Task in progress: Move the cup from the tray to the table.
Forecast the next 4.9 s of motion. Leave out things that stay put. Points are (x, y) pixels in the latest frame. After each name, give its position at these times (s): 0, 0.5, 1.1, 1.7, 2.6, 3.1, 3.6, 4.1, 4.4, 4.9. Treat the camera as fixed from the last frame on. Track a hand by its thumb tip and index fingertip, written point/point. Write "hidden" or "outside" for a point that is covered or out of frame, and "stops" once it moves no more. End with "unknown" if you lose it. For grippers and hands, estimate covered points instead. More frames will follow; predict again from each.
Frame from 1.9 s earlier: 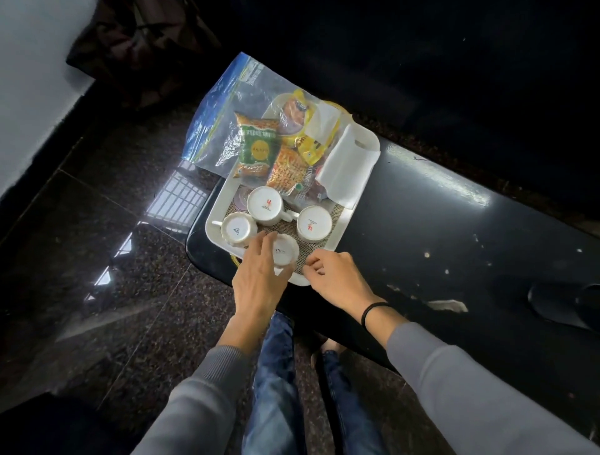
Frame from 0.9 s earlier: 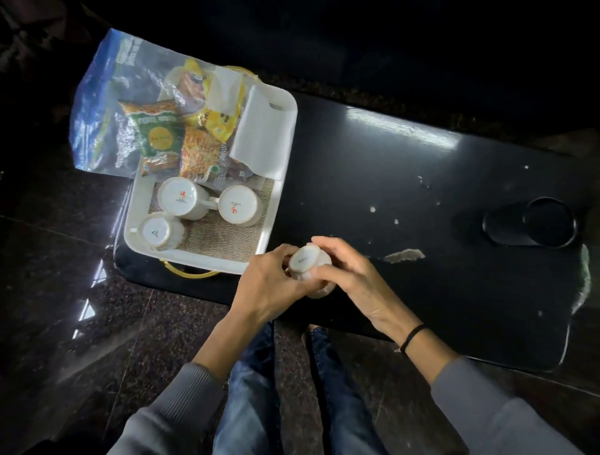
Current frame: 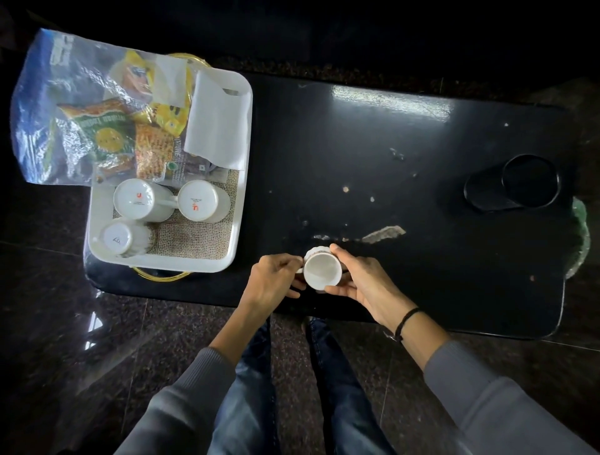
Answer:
small white teacup: (125, 237) (125, 237) (125, 237) (133, 232) (214, 236) (378, 239) (391, 274) (385, 276) hidden hidden
left hand: (296, 259)/(307, 263) (295, 248)/(301, 260) (216, 236)/(221, 230) (150, 245)/(115, 212) (208, 214)/(216, 220) (353, 212)/(352, 228) (349, 276)/(341, 245) (353, 261)/(345, 246) (326, 239)/(326, 229) (214, 216)/(196, 175)
right hand: (329, 245)/(325, 262) (341, 240)/(345, 257) (244, 229)/(249, 242) (147, 239)/(156, 252) (217, 224)/(223, 226) (380, 241)/(394, 228) (381, 295)/(403, 264) (366, 290)/(394, 256) (339, 251)/(348, 229) (210, 218)/(207, 185)

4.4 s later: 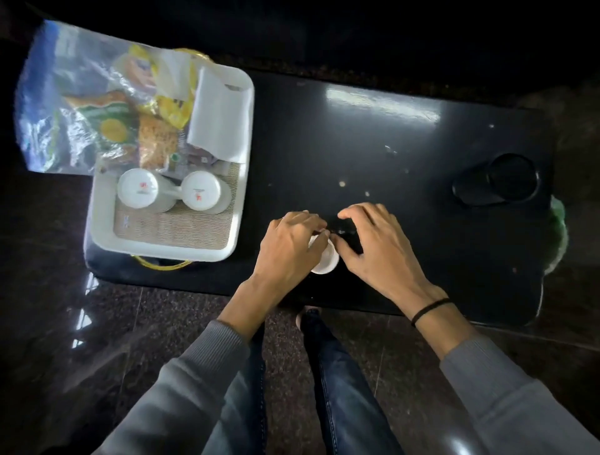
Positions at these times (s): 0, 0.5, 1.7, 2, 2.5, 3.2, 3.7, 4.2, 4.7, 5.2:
white mug with red logo: (205, 191) (211, 192) (232, 169) (265, 169) (327, 202) (328, 210) (321, 208) stops
white mug with red logo: (145, 190) (145, 190) (145, 190) (145, 190) (145, 190) (145, 190) (145, 190) (128, 187) (158, 195) (204, 172)
left hand: (324, 229)/(323, 219) (216, 206)/(199, 166) (234, 166)/(224, 164) (255, 153)/(259, 165) (310, 187)/(307, 183) (308, 190)/(307, 200) (291, 180)/(286, 181) (177, 177)/(160, 149) (166, 209)/(145, 166) (211, 154)/(193, 132)
right hand: (336, 239)/(344, 219) (212, 207)/(210, 176) (220, 192)/(231, 148) (252, 167)/(268, 162) (320, 172)/(327, 203) (322, 170)/(333, 212) (308, 166)/(334, 180) (182, 173)/(192, 171) (170, 198)/(171, 195) (229, 166)/(229, 162)

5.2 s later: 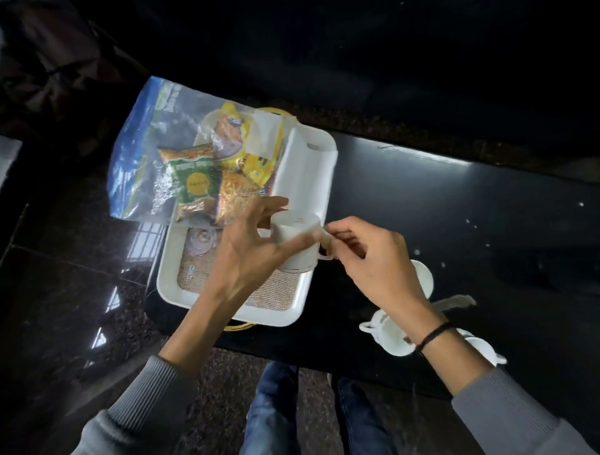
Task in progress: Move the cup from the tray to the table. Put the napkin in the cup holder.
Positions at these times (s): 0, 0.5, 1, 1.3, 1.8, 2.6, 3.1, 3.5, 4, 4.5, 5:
white mug with red logo: (296, 241) (482, 260) (484, 300) (475, 302) stops
white paper napkin: (306, 175) (306, 175) (306, 175) (306, 175) (306, 175) (306, 175) (306, 175) (312, 164) (336, 172) (403, 211) (511, 259)
left hand: (318, 231)/(291, 200) (494, 233)/(474, 250) (498, 276)/(469, 287) (472, 276)/(469, 290) (475, 262)/(458, 276) (375, 198)/(368, 202) (295, 181)/(265, 156) (297, 172)/(286, 170) (338, 171)/(331, 182) (402, 176)/(397, 188) (498, 245)/(483, 204)
right hand: (324, 237)/(323, 233) (507, 263)/(502, 256) (505, 305)/(507, 311) (493, 311)/(500, 318) (499, 298)/(500, 313) (401, 199)/(400, 208) (299, 182)/(299, 183) (309, 181)/(310, 179) (340, 181)/(358, 158) (420, 212)/(418, 202) (537, 259)/(525, 239)

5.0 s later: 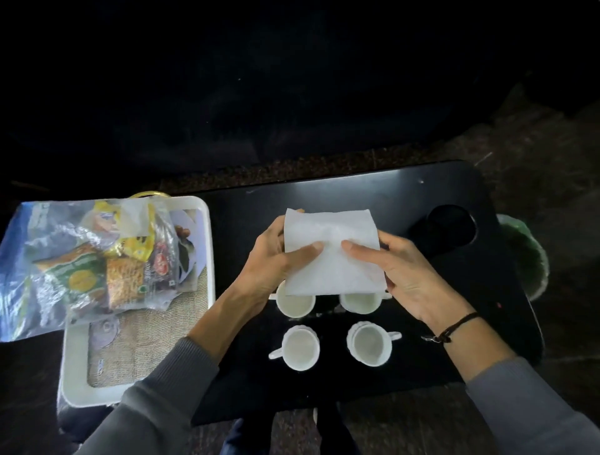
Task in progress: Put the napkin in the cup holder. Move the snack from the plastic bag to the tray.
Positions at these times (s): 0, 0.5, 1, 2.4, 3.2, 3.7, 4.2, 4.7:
white paper napkin: (333, 251) (413, 246) (489, 230) (456, 220) stops
clear zip plastic bag: (92, 263) (92, 263) (92, 263) (92, 263) (92, 263) (122, 254) (109, 247) (79, 239)
green snack packet: (75, 278) (75, 278) (75, 278) (75, 278) (75, 278) (99, 277) (77, 278) hidden
yellow snack packet: (124, 228) (124, 228) (124, 228) (124, 228) (124, 228) (141, 219) (118, 220) (67, 219)
orange and brown snack packet: (131, 280) (131, 280) (131, 280) (131, 280) (131, 280) (147, 285) (122, 289) hidden
left hand: (320, 244)/(307, 215) (384, 236)/(378, 206) (419, 227)/(412, 216) (331, 246)/(329, 235) (77, 279)/(80, 267) (16, 278)/(8, 274) (5, 273)/(19, 272) outside/(11, 265)
right hand: (346, 245)/(343, 231) (430, 250)/(425, 238) (522, 217)/(505, 213) (336, 242)/(341, 242) (106, 263)/(111, 264) (69, 264)/(76, 265) (40, 268)/(52, 272) outside/(16, 286)

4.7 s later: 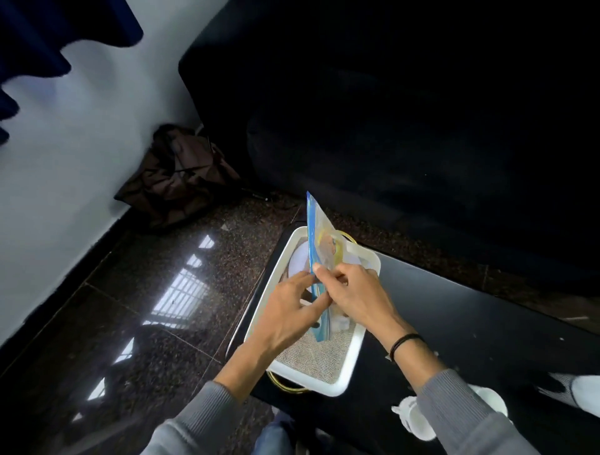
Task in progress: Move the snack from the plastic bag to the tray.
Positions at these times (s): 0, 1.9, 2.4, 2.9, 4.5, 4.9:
clear zip plastic bag: (324, 258) hidden hidden (330, 328) (317, 309) (295, 320)
green snack packet: hidden hidden hidden (315, 323) hidden (367, 269)
yellow snack packet: (332, 246) hidden hidden (311, 373) (294, 338) (275, 343)
orange and brown snack packet: hidden hidden hidden hidden (281, 292) (263, 296)

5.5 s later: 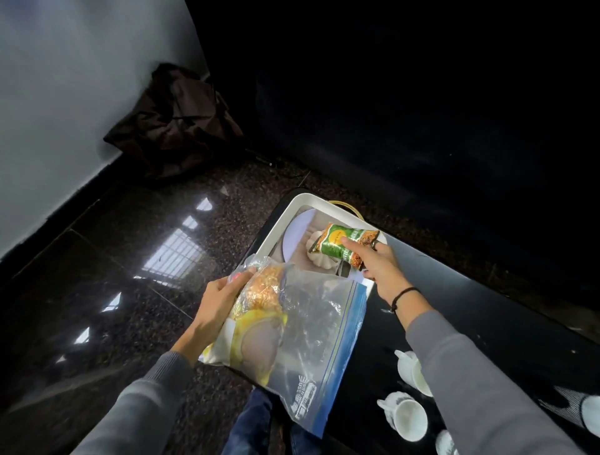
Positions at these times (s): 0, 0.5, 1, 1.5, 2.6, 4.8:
clear zip plastic bag: (286, 333) (295, 329) (307, 311) (320, 312) (274, 323) (329, 337)
green snack packet: (345, 244) (332, 231) stops
yellow snack packet: (251, 342) (262, 337) (278, 328) (303, 332) (374, 288) (325, 253)
orange and brown snack packet: (262, 288) (271, 282) (277, 275) (288, 272) (238, 282) (312, 298)
left hand: (253, 273)/(256, 291) (263, 266)/(260, 288) (266, 265)/(270, 286) (273, 269)/(278, 278) (230, 271)/(238, 275) (268, 266)/(278, 270)
right hand: (342, 238)/(354, 240) (359, 263)/(361, 255) (336, 312)/(331, 302) (302, 317)/(307, 323) (380, 278)/(377, 280) (322, 310)/(316, 294)

